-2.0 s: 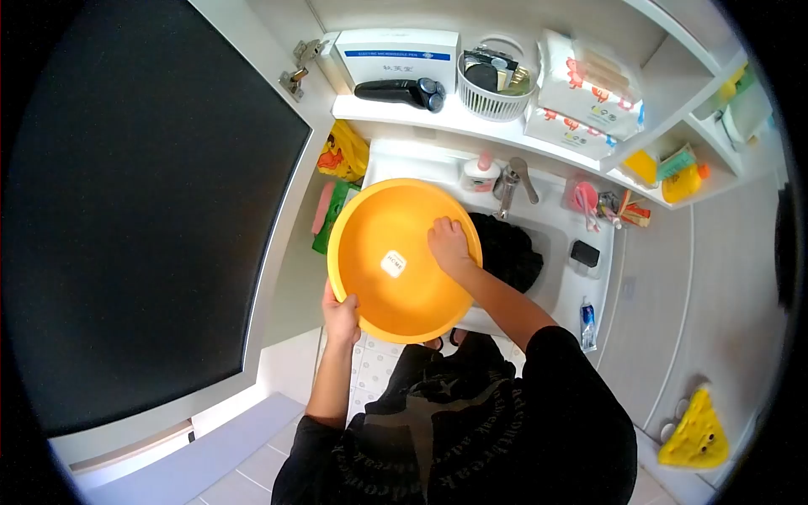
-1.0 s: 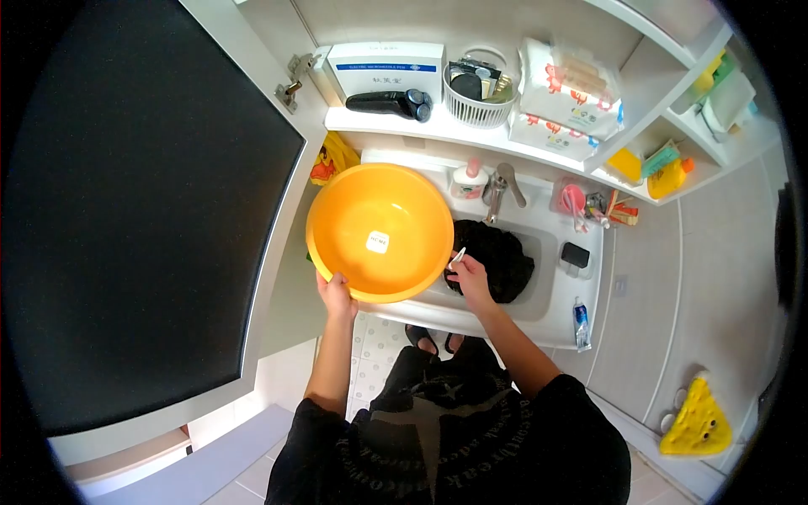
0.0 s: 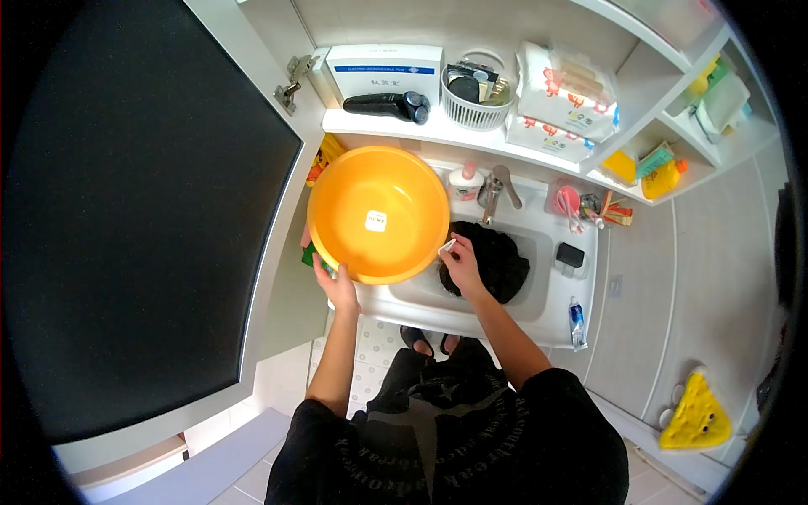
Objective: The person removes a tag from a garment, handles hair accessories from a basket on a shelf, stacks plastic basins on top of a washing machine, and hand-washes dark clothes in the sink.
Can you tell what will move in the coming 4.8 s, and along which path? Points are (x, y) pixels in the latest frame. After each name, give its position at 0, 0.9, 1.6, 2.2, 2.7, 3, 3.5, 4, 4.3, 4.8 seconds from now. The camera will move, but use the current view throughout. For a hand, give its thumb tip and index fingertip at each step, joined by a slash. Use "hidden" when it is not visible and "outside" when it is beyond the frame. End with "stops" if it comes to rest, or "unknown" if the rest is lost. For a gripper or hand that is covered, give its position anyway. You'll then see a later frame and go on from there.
small white hair clip: (447, 246) (384, 302) (344, 362) (255, 437) (174, 428) (123, 358) (79, 318) hidden hidden hidden
left hand: (344, 262)/(318, 252) (386, 312)/(389, 320) (345, 373)/(343, 377) (261, 435)/(266, 436) (186, 425)/(180, 418) (124, 388)/(109, 378) (122, 354)/(105, 340) (134, 350)/(111, 337) stops
right hand: (441, 249)/(440, 246) (392, 303)/(389, 296) (345, 358)/(349, 354) (252, 442)/(252, 440) (172, 424)/(170, 421) (119, 354)/(115, 347) (80, 326)/(80, 308) (97, 335)/(89, 321) (98, 337)/(90, 324) (90, 326)/(82, 307)

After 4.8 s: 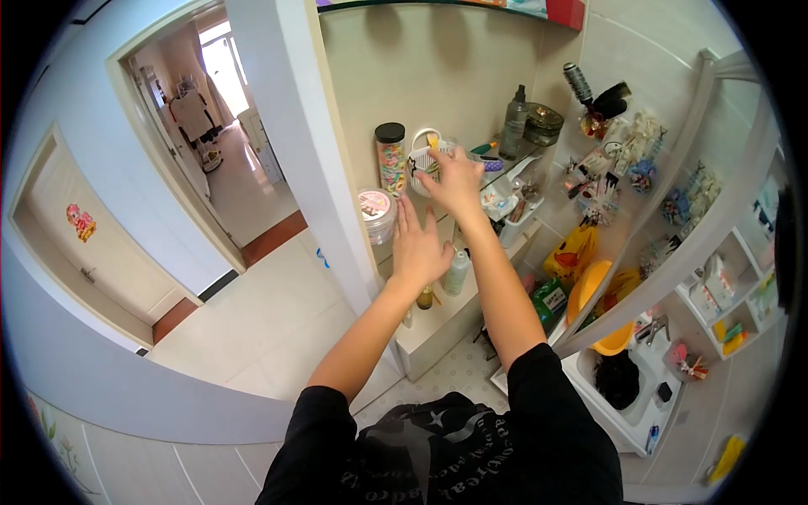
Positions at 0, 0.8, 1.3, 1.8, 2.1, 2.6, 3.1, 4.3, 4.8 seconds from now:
small white basket with handle: (429, 165) (446, 176) stops
left hand: (445, 243)/(424, 204) (434, 182)/(434, 160) (433, 180)/(433, 168) (431, 183)/(430, 164) (436, 179)/(435, 162) (439, 179)/(438, 170) (438, 183)/(437, 170) (441, 185)/(435, 165) (447, 187)/(436, 166)
right hand: (419, 176)/(430, 155) (453, 182)/(459, 169) (445, 181)/(443, 169) (441, 187)/(452, 180) (450, 181)/(449, 164) (464, 156)/(465, 130) (451, 154)/(444, 134) (447, 175)/(447, 171) (448, 172)/(454, 173)

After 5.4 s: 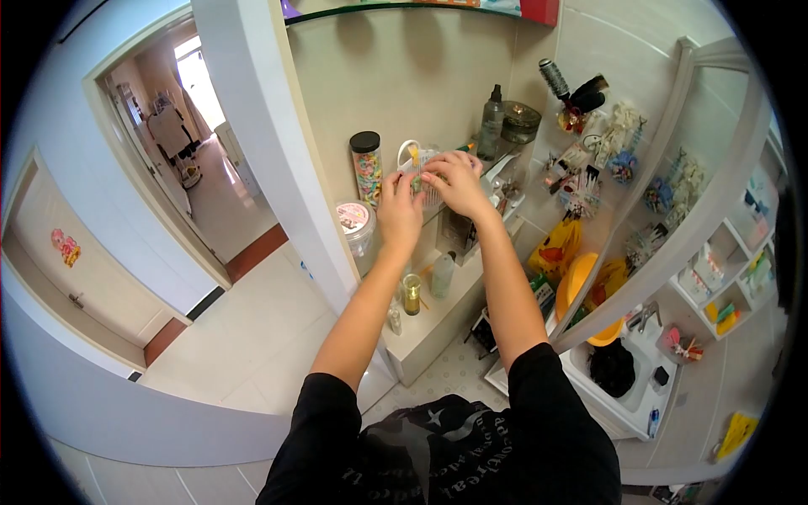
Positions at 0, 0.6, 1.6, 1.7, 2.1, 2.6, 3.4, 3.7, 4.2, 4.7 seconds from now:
left hand: (421, 195)/(412, 175) (425, 186)/(424, 165) (413, 180)/(411, 165) (415, 180)/(412, 165) (422, 174)/(419, 170) (424, 177)/(421, 171) (424, 184)/(422, 168) (425, 187)/(422, 166) (427, 187)/(422, 168) (426, 187)/(425, 161)

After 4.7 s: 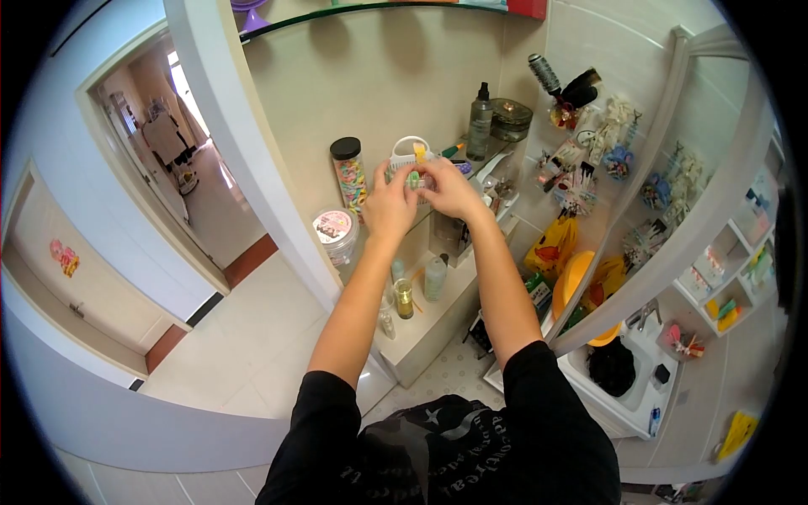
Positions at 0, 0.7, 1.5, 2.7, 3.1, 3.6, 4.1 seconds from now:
left hand: (410, 191)/(409, 165) (415, 183)/(413, 172) (422, 182)/(425, 169) (435, 178)/(432, 178) (433, 176)/(431, 177) (427, 189)/(402, 158) (421, 201)/(389, 175)
right hand: (422, 192)/(416, 172) (430, 185)/(430, 173) (437, 184)/(443, 157) (429, 196)/(439, 169) (433, 194)/(440, 169) (418, 203)/(444, 175) (420, 199)/(452, 174)

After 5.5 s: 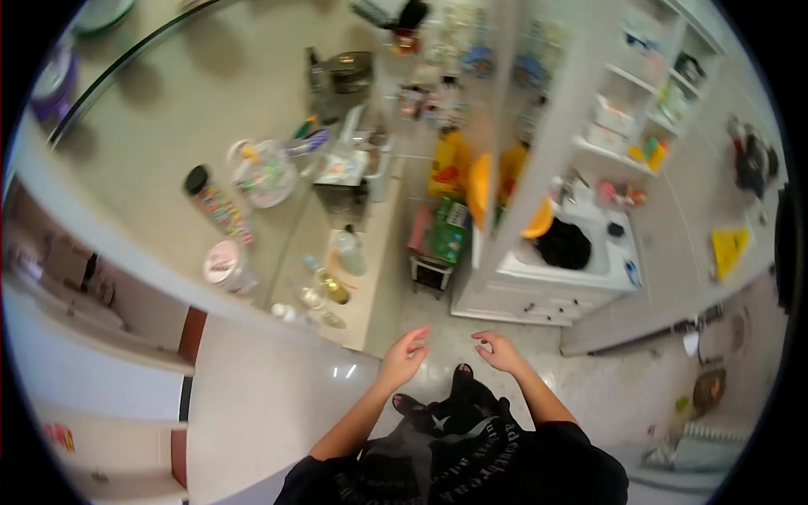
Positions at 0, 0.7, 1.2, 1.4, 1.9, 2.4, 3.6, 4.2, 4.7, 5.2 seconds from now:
left hand: (426, 348)/(426, 329) (557, 340)/(554, 321) (578, 299)/(577, 274) (574, 277)/(571, 254) (560, 256)/(544, 232) (562, 248)/(545, 231) (567, 245)/(564, 234) (561, 233)/(558, 232) (567, 260)/(570, 240) (565, 247)/(562, 233)
right hand: (477, 349)/(474, 338) (597, 372)/(596, 364) (608, 327)/(608, 316) (600, 292)/(601, 279) (568, 260)/(573, 238) (573, 249)/(572, 238) (565, 252)/(567, 242) (574, 240)/(571, 236) (569, 257)/(571, 240) (565, 252)/(565, 242)

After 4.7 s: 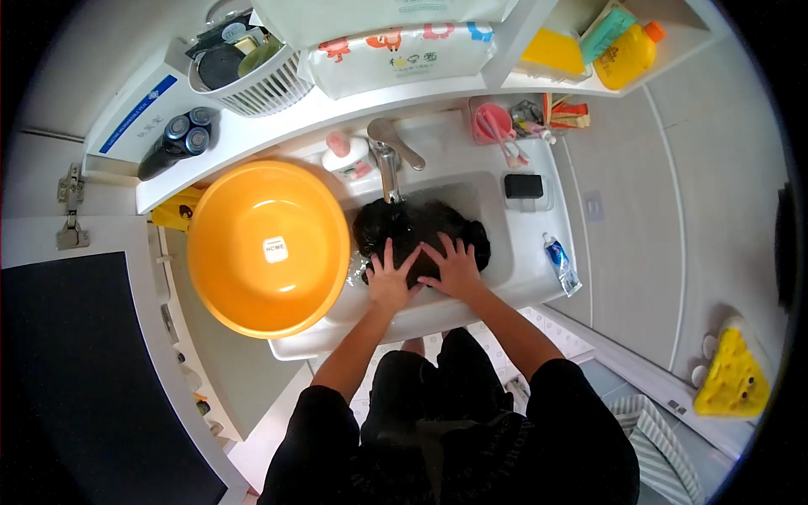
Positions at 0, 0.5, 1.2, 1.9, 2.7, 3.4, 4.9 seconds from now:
black garment: (420, 242) (419, 234) (422, 265) (424, 252) (419, 240) (414, 245) (422, 253)
left hand: (420, 287)/(420, 249) (417, 254)/(408, 227) (349, 262)/(372, 249) (414, 285)/(401, 242) (380, 257)/(368, 244) (374, 256)/(397, 242) (415, 241)/(406, 232)
right hand: (424, 280)/(424, 245) (427, 249)/(427, 226) (459, 268)/(462, 244) (414, 278)/(415, 234) (424, 232)/(427, 210) (413, 272)/(422, 253) (452, 253)/(448, 242)

